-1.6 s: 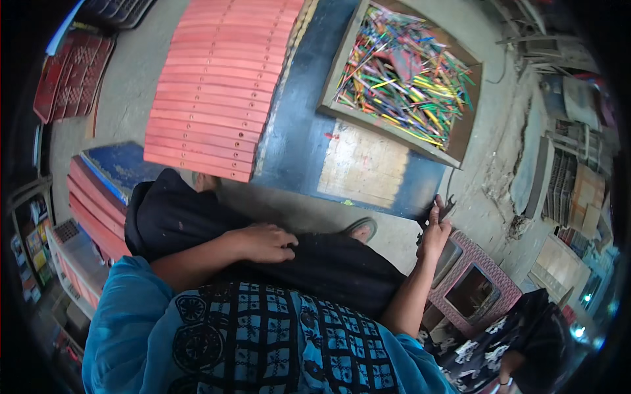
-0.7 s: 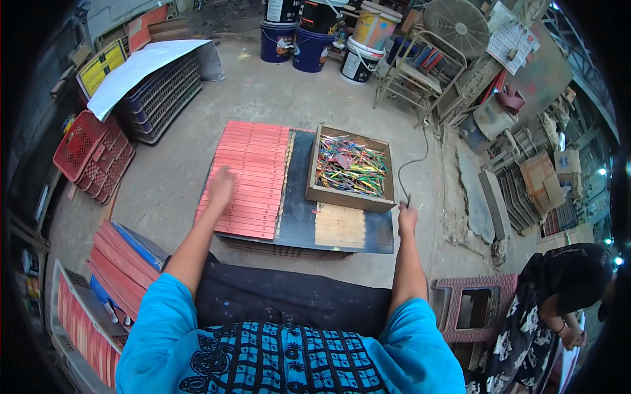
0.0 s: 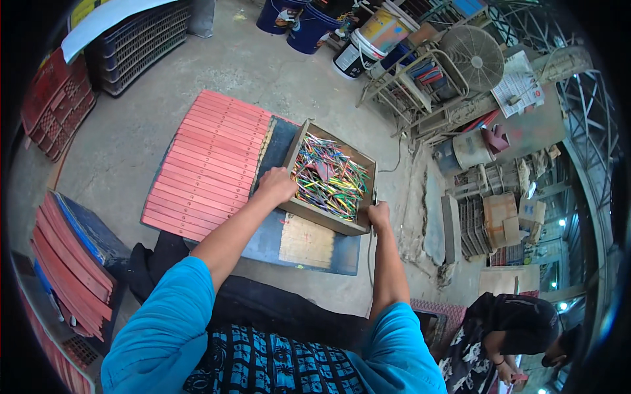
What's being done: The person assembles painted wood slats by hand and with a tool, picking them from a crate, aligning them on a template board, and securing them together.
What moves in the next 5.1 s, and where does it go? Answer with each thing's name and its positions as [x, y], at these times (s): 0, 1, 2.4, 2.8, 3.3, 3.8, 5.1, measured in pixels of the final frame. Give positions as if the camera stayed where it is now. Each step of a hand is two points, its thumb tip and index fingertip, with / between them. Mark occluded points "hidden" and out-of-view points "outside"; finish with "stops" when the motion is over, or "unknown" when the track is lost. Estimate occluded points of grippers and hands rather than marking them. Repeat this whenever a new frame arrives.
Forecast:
wooden box of colorful sticks: [330, 177] [312, 248] [326, 328] [282, 308] [267, 302] [264, 303] [270, 299]
flat metal wrench: [376, 204] hidden hidden hidden hidden [299, 327] [315, 303]
left hand: [289, 183]/[281, 181] [272, 245]/[259, 242] [290, 338]/[286, 336] [246, 321]/[243, 326] [231, 325]/[228, 324] [230, 318]/[223, 320] [149, 146]/[152, 152]
right hand: [368, 208]/[372, 207] [345, 274]/[343, 273] [361, 356]/[358, 358] [314, 329]/[312, 331] [300, 320]/[299, 323] [296, 322]/[297, 323] [314, 295]/[311, 296]

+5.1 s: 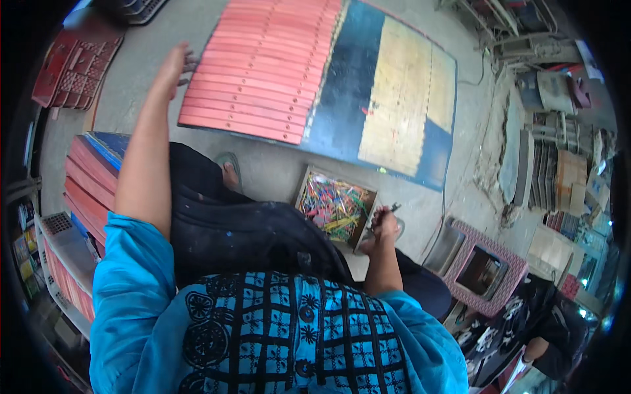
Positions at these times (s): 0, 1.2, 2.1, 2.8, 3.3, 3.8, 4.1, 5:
flat metal wrench: [385, 217] hidden [459, 203] [415, 186] [374, 174] [401, 176] [402, 180] [358, 185]
thin red stick: hidden hidden [180, 33] [355, 107] [341, 112] [361, 122] [341, 75] outside
left hand: [187, 42]/[193, 50] [178, 41]/[183, 58] [200, 33]/[199, 32] [358, 136]/[361, 141] [344, 105]/[352, 119] [349, 121]/[361, 92] [349, 123]/[348, 117] outside
right hand: [385, 206]/[382, 208] [377, 181]/[378, 176] [456, 192]/[458, 190] [399, 169]/[390, 158] [356, 160]/[348, 157] [381, 160]/[375, 166] [388, 161]/[380, 160] [365, 170]/[352, 159]

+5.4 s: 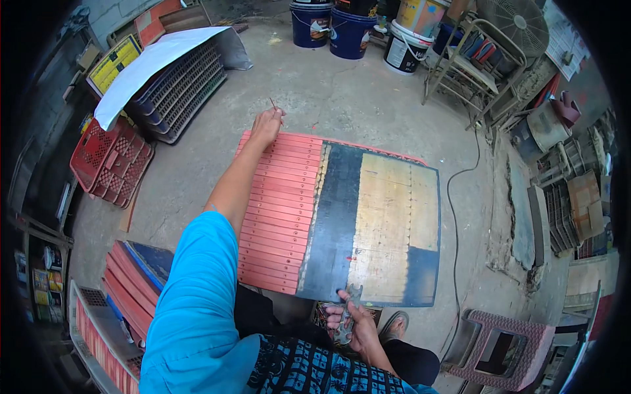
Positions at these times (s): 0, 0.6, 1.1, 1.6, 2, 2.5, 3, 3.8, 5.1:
flat metal wrench: [348, 311] [341, 312] [357, 289] [339, 155] [308, 111] [330, 83] [343, 61] [306, 99] [357, 238]
thin red stick: [275, 107] [278, 114] [278, 116] [283, 116] [284, 114] [282, 115] [283, 115] [284, 114] [276, 121]
left hand: [278, 110]/[283, 114] [283, 125]/[281, 129] [284, 126]/[283, 129] [288, 126]/[287, 127] [289, 126]/[289, 127] [288, 125]/[288, 128] [289, 126]/[288, 129] [290, 125]/[288, 130] [222, 268]/[211, 242]
right hand: [352, 303]/[340, 295] [339, 313]/[330, 307] [358, 298]/[351, 297] [340, 168]/[338, 174] [317, 108]/[316, 114] [318, 85]/[319, 93] [329, 83]/[330, 91] [321, 90]/[325, 95] [296, 286]/[311, 258]

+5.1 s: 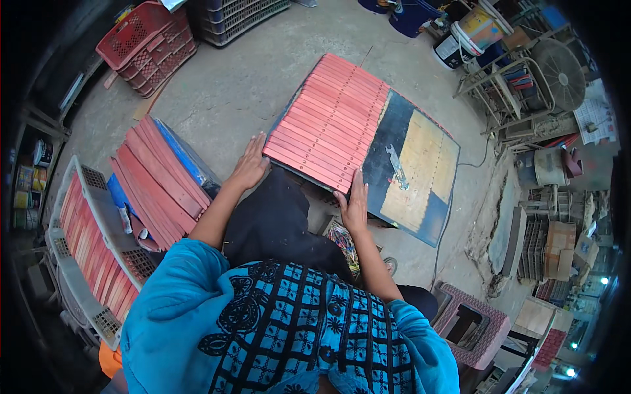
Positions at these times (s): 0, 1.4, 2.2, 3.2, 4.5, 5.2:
left hand: [266, 162]/[262, 135] [295, 87]/[303, 83] [276, 119]/[287, 109] [285, 92]/[295, 90] [365, 175]/[367, 172] [362, 178]/[364, 173]
right hand: [337, 193]/[360, 171] [389, 128]/[383, 122] [377, 155]/[376, 145] [393, 132]/[387, 125] [351, 252]/[354, 258] [335, 253]/[335, 256]

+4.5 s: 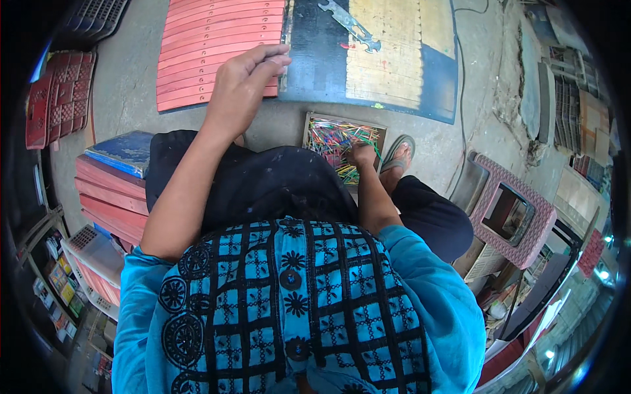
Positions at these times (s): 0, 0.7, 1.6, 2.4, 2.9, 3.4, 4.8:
flat metal wrench: [350, 25] [350, 25] [350, 25] [350, 22] [349, 21] [352, 26] outside
thin brownish stick: hidden hidden [259, 101] [194, 81] [198, 88] [201, 84] [220, 72]
left hand: [278, 62]/[288, 53] [283, 66]/[291, 55] [245, 115]/[267, 129] [192, 88]/[205, 94] [195, 92]/[207, 98] [201, 93]/[209, 97] [215, 86]/[215, 93]
right hand: [353, 142]/[360, 146] [332, 151]/[335, 154] [296, 150]/[298, 156] [361, 41]/[373, 30] [361, 38]/[372, 35] [361, 43]/[372, 39] [246, 32]/[251, 43]

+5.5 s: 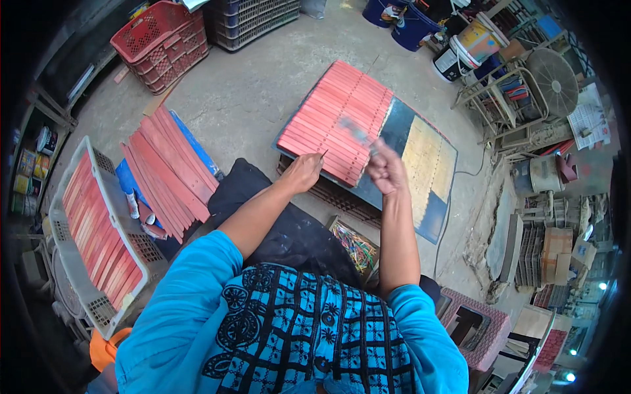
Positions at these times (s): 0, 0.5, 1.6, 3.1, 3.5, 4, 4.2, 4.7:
flat metal wrench: [362, 137] [363, 138] [387, 172] stops
left hand: [323, 159]/[317, 162] [324, 159]/[318, 162] [284, 142]/[272, 136] [292, 137]/[273, 127] [293, 137]/[278, 123] [295, 137]/[281, 124] unknown
right hand: [382, 141]/[378, 148] [380, 139]/[378, 147] [366, 185]/[380, 176] [382, 182]/[392, 179] stops

